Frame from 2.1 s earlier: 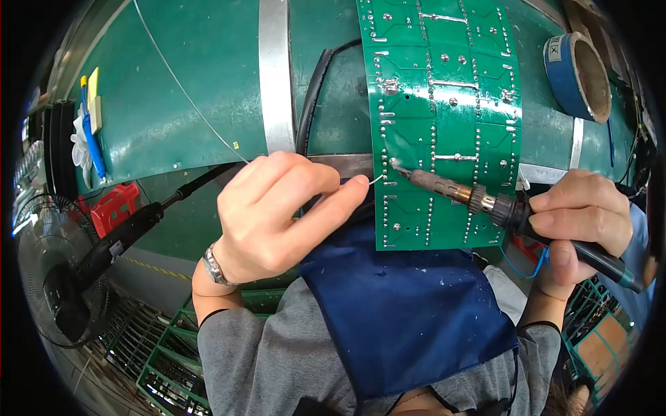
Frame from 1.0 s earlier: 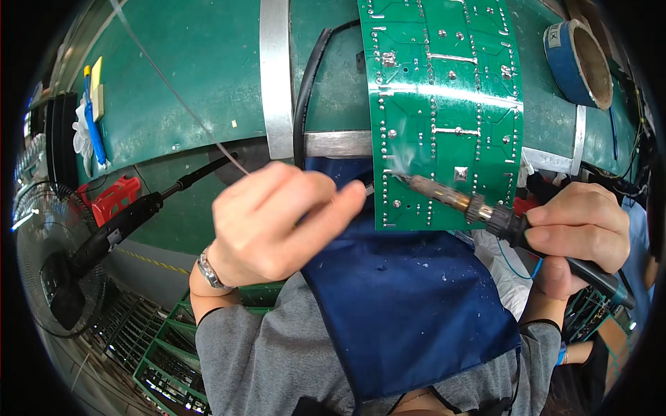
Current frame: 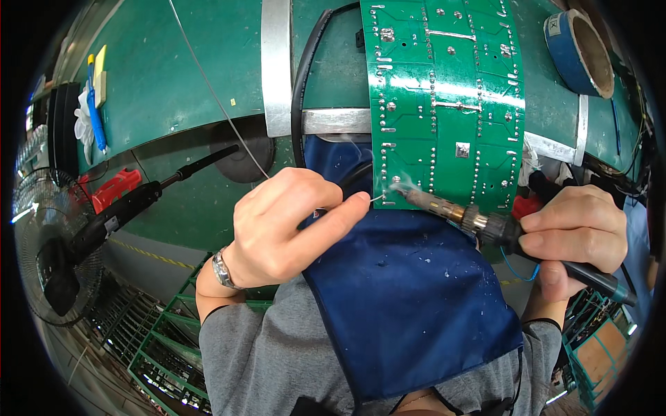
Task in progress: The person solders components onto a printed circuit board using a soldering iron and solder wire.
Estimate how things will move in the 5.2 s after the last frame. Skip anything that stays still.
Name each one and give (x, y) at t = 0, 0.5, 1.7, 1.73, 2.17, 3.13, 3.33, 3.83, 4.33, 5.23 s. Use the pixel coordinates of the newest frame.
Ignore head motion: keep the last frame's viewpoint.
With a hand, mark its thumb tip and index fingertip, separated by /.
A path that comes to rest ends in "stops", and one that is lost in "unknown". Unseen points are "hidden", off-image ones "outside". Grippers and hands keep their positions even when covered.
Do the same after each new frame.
black soldering iron: (504, 231) (516, 223) (493, 33) (496, 36) (465, 49) (488, 106) (470, 106) (469, 130) (474, 152) (475, 194)
solder wire: (256, 163) (227, 113) outside outside outside outside outside outside (243, 10) (253, 34)
left hand: (328, 223)/(353, 194) (308, 162)/(337, 133) outside outside (333, 6)/outside (334, 30)/(343, 13) (334, 39)/(357, 21) (334, 49)/(354, 31) (333, 56)/(350, 36) (329, 102)/(358, 78)
right hand: (531, 283)/(533, 243) (546, 268)/(545, 232) (509, 62)/(508, 27) (511, 64)/(510, 30) (479, 83)/(481, 41) (500, 142)/(506, 104) (474, 150)/(484, 106) (475, 180)/(488, 135) (468, 203)/(488, 161) (477, 243)/(492, 209)

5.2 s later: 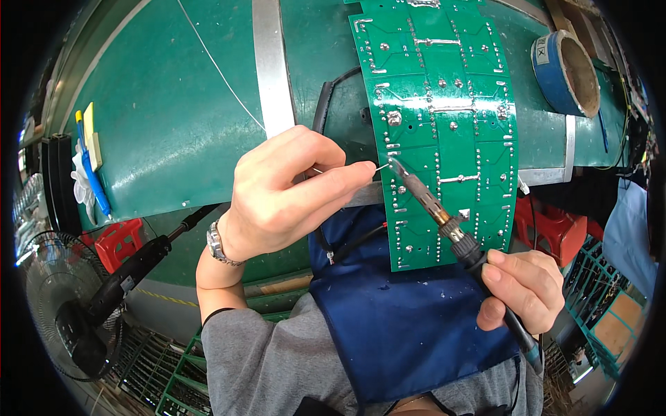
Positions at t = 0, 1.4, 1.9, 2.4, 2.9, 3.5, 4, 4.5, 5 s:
black soldering iron: (473, 258) (464, 289) (467, 298) (452, 305) (458, 312) (461, 323) (470, 313) (582, 147) (573, 143)
solder wire: (256, 121) (270, 182) (270, 176) (272, 189) (283, 215) (285, 228) (234, 201) (160, 155) (160, 155)
left hand: (340, 182)/(368, 165) (358, 232)/(374, 221) (353, 230)/(374, 219) (350, 246)/(380, 233) (352, 257)/(375, 247) (354, 272)/(379, 267) (316, 237)/(334, 225) outside unknown
right hand: (476, 295)/(486, 270) (466, 326)/(472, 302) (468, 337)/(475, 313) (456, 342)/(462, 319) (460, 344)/(466, 323) (462, 359)/(469, 334) (477, 355)/(485, 328) (586, 160)/(593, 146) (585, 172)/(580, 146)

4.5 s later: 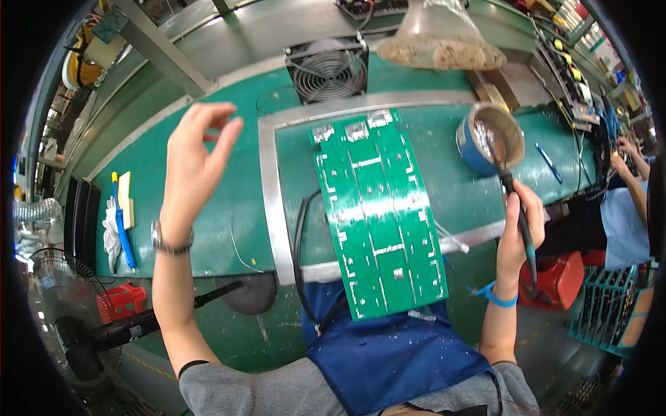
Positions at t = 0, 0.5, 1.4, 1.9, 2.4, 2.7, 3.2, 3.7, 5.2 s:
black soldering iron: (510, 190) (513, 190) (498, 187) (508, 180) (511, 171) (524, 177) (529, 187) (535, 201) (482, 142)
solder wire: (235, 244) (235, 244) (235, 244) (235, 244) (235, 244) (235, 244) (144, 261) (267, 192) (278, 147)
board with yellow transformers and black cables: (373, 8) (373, 8) (334, 17) (254, 55) (213, 127) stops
left hand: (239, 128)/(233, 112) (346, 23)/(351, 29) outside (130, 34)/(146, 15) (136, 240)/(134, 210) (220, 277)/(218, 262) (198, 298)/(198, 290) (377, 262)/(393, 247) (370, 151)/(368, 142)
right hand: (517, 199)/(521, 184) (530, 209)/(521, 189) (513, 194)/(502, 180) (526, 197)/(516, 178) (532, 191)/(518, 171) (543, 194)/(530, 175) (541, 201)/(538, 189) (558, 224)/(549, 201) (494, 136)/(486, 133)

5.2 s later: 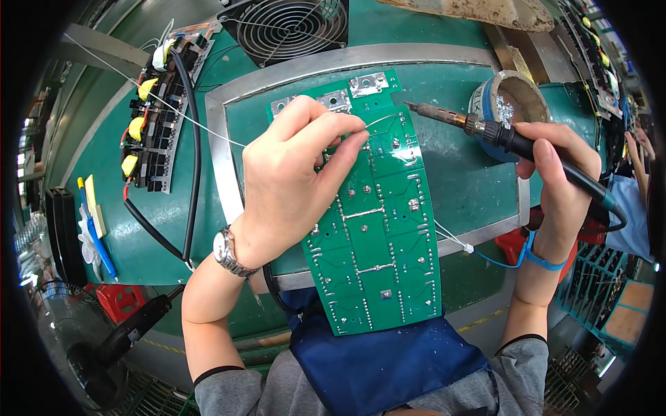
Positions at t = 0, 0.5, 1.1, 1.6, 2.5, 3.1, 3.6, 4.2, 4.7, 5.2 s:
black soldering iron: (515, 141) (507, 120) (535, 186) (475, 205) (464, 231) (445, 234) (445, 239) (448, 253) (471, 270) (450, 272)
solder wire: (229, 139) (247, 135) (179, 162) (221, 164) (231, 170) (242, 166) (238, 173) (255, 175) (250, 180) (269, 179)
green circuit board: (364, 214) (364, 214) (360, 214) (351, 222) stops
left hand: (357, 139)/(354, 128) (364, 143)/(365, 126) (279, 103)/(272, 104) (334, 152)/(338, 144) (339, 166)/(352, 149) (350, 175)/(365, 155) (343, 174)/(360, 157) (356, 192)/(379, 178) (352, 196)/(375, 183) (357, 205)/(389, 195)
right hand: (534, 140)/(520, 128) (528, 117)/(508, 106) (562, 207)/(550, 177) (500, 223)/(504, 191) (485, 255)/(493, 226) (457, 265)/(466, 229) (459, 272)/(468, 237) (461, 282)/(470, 254) (481, 297)/(492, 271) (457, 302)/(465, 276)

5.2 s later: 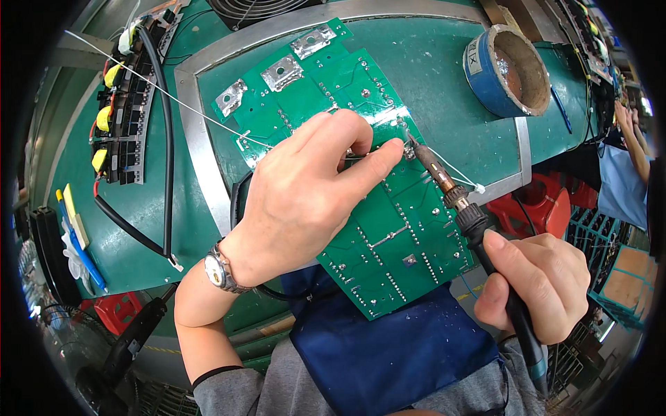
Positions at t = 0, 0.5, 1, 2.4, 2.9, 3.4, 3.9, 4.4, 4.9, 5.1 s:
black soldering iron: (477, 231) (500, 247) (487, 255) (495, 280) (492, 298) (487, 298) (492, 309) (495, 320) (488, 317) (494, 320)
solder wire: (250, 140) (243, 152) (244, 150) (262, 226) (276, 237) (304, 230) (307, 242) (307, 259) (331, 245) (326, 249)
left hand: (355, 166)/(393, 149) (360, 186)/(399, 172) (362, 188)/(402, 172) (386, 223)/(407, 211) (389, 227)/(412, 215) (398, 235)/(428, 218) (394, 252)/(428, 236) (393, 265)/(429, 250) (408, 261)/(439, 244) (408, 261)/(439, 253)
right hand: (487, 266)/(496, 235) (511, 280)/(522, 251) (497, 290)/(507, 262) (501, 306)/(510, 286) (498, 330)/(503, 307) (489, 329)/(495, 307) (490, 336)/(499, 316) (492, 351)/(502, 327) (486, 348)/(493, 326) (490, 355)/(500, 329)

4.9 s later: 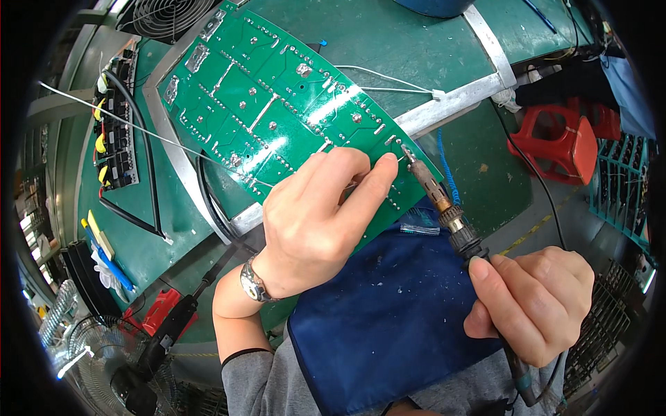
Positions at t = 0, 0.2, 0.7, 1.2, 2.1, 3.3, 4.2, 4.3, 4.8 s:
black soldering iron: (469, 249) (481, 254) (487, 265) (519, 241) (326, 17) (316, 19) (337, 38) (362, 36) (350, 62)
solder wire: (256, 181) (246, 183) (268, 200) (203, 167) (157, 116) (162, 122) (172, 122) (171, 124) (185, 122)
left hand: (361, 192)/(384, 161) (360, 191)/(386, 171) (380, 202)/(397, 188) (322, 161)/(329, 133) (233, 65)/(227, 43) (236, 68)/(228, 45) (251, 74)/(244, 48) (248, 78)/(241, 55) (270, 84)/(265, 58)
right hand: (472, 298)/(482, 263) (481, 309)/(495, 269) (489, 311)/(499, 278) (525, 310)/(538, 252) (357, 22)/outside (346, 19)/outside (368, 38)/(352, 9) (383, 35)/(377, 8) (380, 72)/(360, 35)

